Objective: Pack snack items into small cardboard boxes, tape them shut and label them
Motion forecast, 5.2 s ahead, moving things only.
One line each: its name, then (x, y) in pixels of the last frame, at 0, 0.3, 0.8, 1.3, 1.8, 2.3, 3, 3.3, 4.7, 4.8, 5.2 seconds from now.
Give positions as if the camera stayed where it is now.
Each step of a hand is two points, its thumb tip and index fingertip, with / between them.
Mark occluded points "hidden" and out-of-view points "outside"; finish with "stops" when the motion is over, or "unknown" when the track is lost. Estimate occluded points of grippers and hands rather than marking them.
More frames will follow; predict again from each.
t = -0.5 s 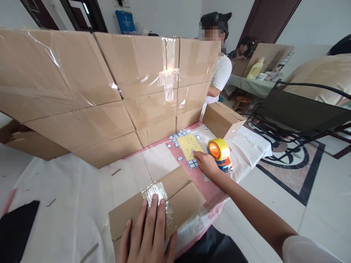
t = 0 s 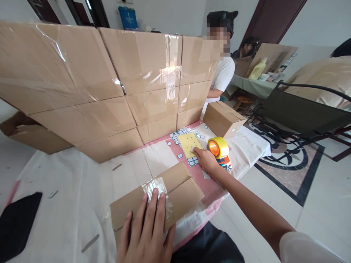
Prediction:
sealed brown cardboard box: (157, 205) (158, 205) (158, 203) (158, 205) (159, 205) (159, 204) (157, 205) (158, 205) (162, 201) (163, 198) (165, 198)
right hand: (195, 152)/(194, 153) (196, 153)/(194, 153) (198, 150)/(197, 150) (196, 146)/(198, 147) (193, 150)/(194, 147) (196, 146)/(194, 146) (196, 163)/(194, 165) (195, 161)/(192, 163) (194, 158)/(190, 151) (194, 158)/(191, 151) (195, 156)/(194, 154)

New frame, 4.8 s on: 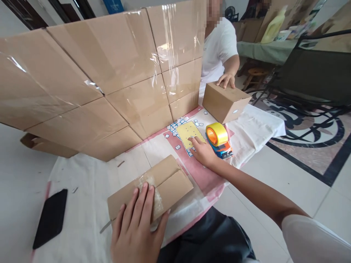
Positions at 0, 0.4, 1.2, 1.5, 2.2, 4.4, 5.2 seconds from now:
sealed brown cardboard box: (151, 191) (154, 191) (156, 188) (154, 188) (157, 190) (162, 209) (164, 210)
small blue-edged white label: hidden hidden hidden (194, 141) (188, 171) hidden hidden
left hand: (162, 207)/(151, 187) (163, 206)/(153, 185) (164, 205)/(153, 184) (164, 205)/(152, 185) (159, 209)/(152, 186) (157, 230)/(161, 209) (159, 233)/(158, 210)
right hand: (191, 148)/(188, 142) (192, 146)/(191, 145) (195, 146)/(193, 148) (196, 145)/(191, 143) (188, 169)/(187, 170) (209, 237)/(196, 177) (213, 187)/(211, 186)

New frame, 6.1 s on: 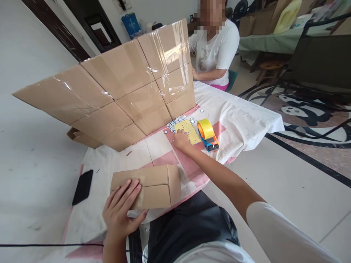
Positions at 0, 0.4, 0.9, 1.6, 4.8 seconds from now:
sealed brown cardboard box: (145, 187) (145, 187) (147, 182) (147, 180) hidden
small blue-edged white label: (175, 148) (177, 152) (178, 182) (175, 178) (175, 177)
left hand: (145, 203)/(140, 186) (144, 202)/(141, 184) (145, 199)/(142, 182) (145, 196)/(143, 179) unknown
right hand: (174, 140)/(173, 139) (177, 151)/(177, 150) (179, 181)/(176, 175) (177, 181)/(172, 175) (177, 185)/(174, 178)

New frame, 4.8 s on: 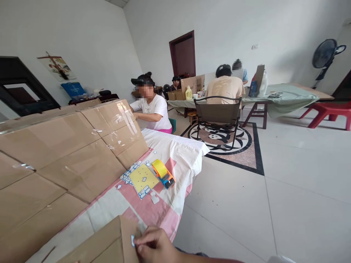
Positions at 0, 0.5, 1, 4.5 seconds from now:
right hand: (138, 251)/(133, 243) (139, 246)/(132, 242) (136, 245)/(130, 246) (145, 145)/(148, 135)

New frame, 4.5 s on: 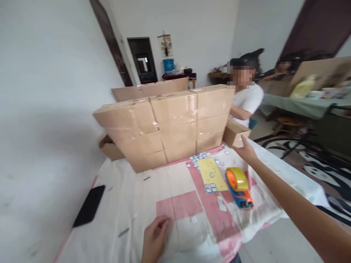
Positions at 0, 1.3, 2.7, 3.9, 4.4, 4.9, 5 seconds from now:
cardboard box with yellowish taped flap: hidden (124, 178) (159, 185) hidden hidden (167, 187) (167, 190)
left hand: (165, 221)/(166, 219) (96, 245)/(100, 244) (136, 212)/(138, 192) (113, 151)/(115, 154) unknown
right hand: (227, 145)/(234, 135) (147, 169)/(155, 173) (174, 191)/(176, 183) unknown

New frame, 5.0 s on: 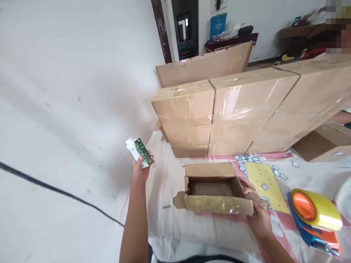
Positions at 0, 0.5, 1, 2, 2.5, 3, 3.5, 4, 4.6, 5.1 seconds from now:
cardboard box with yellowish taped flap: (214, 191) (211, 196) (209, 203) (212, 212) (213, 203) (210, 205) (208, 194) (213, 202) (210, 202) (210, 202)
green and white snack carton: (140, 152) (219, 202) (210, 183) (215, 201) (209, 200) (209, 200) hidden hidden hidden hidden
left hand: (142, 155)/(145, 149) (220, 215)/(220, 194) (204, 193)/(211, 178) (205, 207)/(209, 199) (165, 202)/(163, 192) (190, 218)/(190, 198) (188, 199)/(180, 181) (212, 215)/(216, 199) (228, 225)/(226, 200) unknown
right hand: (248, 195)/(243, 195) (253, 213)/(244, 206) (257, 221)/(245, 211) (252, 214)/(242, 207) (266, 230)/(255, 193) (261, 232)/(235, 202) (250, 180)/(244, 171) (250, 206)/(237, 194) outside outside

